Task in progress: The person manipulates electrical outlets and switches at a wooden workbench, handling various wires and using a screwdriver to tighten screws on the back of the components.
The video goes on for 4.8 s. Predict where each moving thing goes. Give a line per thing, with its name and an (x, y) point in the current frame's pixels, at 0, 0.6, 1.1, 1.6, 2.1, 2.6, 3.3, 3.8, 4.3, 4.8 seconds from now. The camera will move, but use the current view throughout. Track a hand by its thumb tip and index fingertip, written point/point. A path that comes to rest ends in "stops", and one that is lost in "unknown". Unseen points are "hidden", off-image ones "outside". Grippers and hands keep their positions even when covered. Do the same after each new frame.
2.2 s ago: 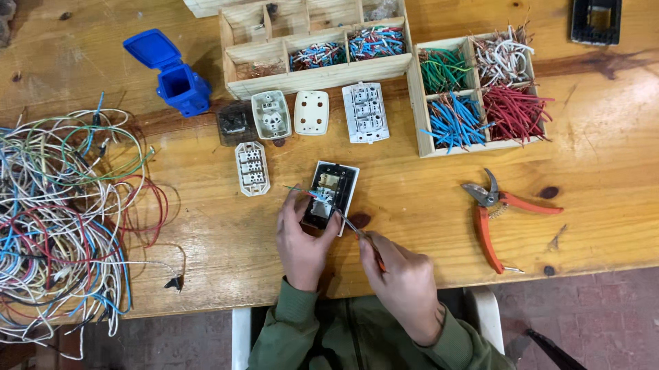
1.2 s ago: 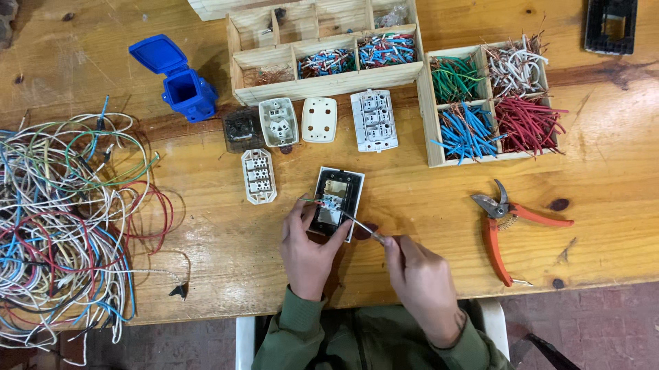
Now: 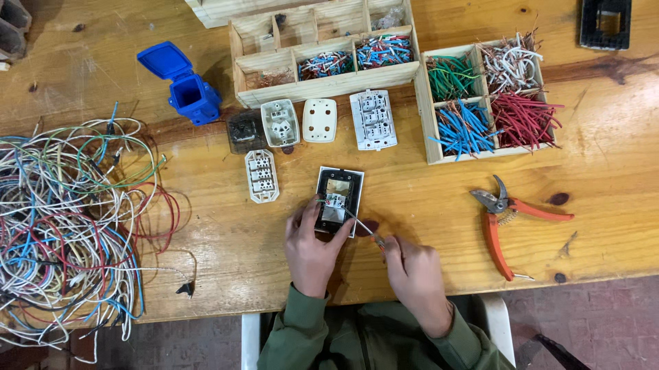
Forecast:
orange-handled screwdriver: (379, 241) (373, 242) (369, 241) (368, 240) (371, 239) (364, 235) (373, 240) (369, 237) (369, 237) (363, 238)
right hand: (390, 240)/(389, 260) (379, 234)/(370, 260) (373, 242)/(365, 257) (363, 247)/(372, 233) (372, 233)/(360, 252) (361, 237)/(349, 229) (379, 235)/(357, 237) (363, 247)/(369, 228) (368, 236)/(360, 252) (369, 232)/(348, 236)

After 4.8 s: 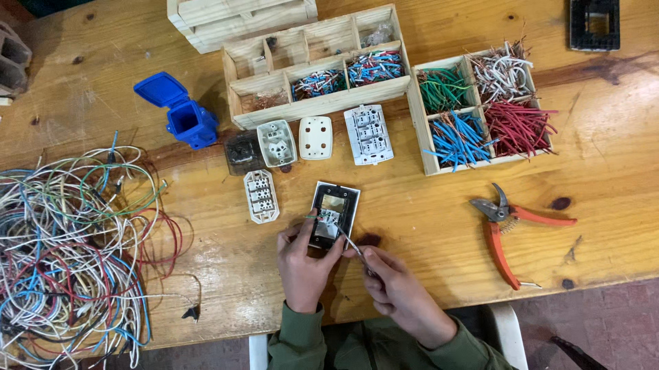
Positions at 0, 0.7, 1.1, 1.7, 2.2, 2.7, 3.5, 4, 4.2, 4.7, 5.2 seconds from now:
right hand: (367, 250)/(346, 254) (365, 247)/(359, 262) (360, 249)/(352, 274) (355, 256)/(358, 236) (360, 249)/(341, 249) (353, 262)/(348, 237) (355, 254)/(335, 254) (360, 259)/(355, 236) (349, 255)/(356, 237) (353, 255)/(340, 242) (356, 253)/(355, 247)

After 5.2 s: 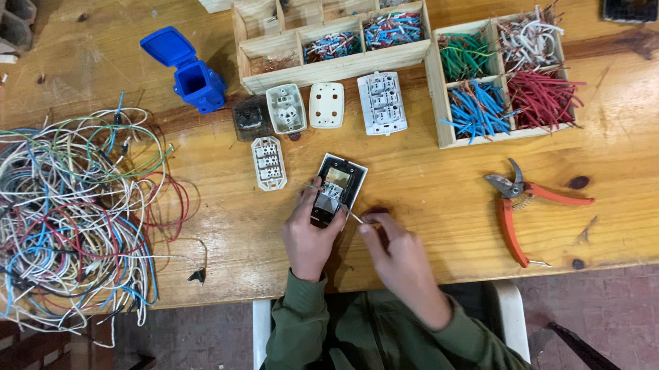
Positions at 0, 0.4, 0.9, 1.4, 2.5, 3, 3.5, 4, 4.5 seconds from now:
black outlet with white faceplate: (336, 190) (341, 197) (344, 197) (344, 195) (342, 197) (342, 196) (340, 190) (350, 189) (344, 200)
orange-handled screwdriver: (370, 227) (380, 224) (379, 224) (385, 223) (385, 222) (388, 219) (422, 223) (396, 235) (389, 233)
left hand: (341, 208)/(321, 186) (344, 219)/(312, 181) (349, 221)/(323, 194) (351, 216)/(314, 185) (349, 217)/(306, 180) (352, 214)/(309, 182) (341, 234)/(279, 207) (355, 207)/(336, 172) (350, 213)/(334, 187)
right hand: (363, 228)/(362, 222) (376, 226)/(373, 222) (375, 218)/(375, 238) (384, 222)/(397, 197) (378, 232)/(392, 211) (384, 232)/(400, 223) (423, 238)/(430, 230) (399, 246)/(399, 237) (393, 243)/(394, 239)

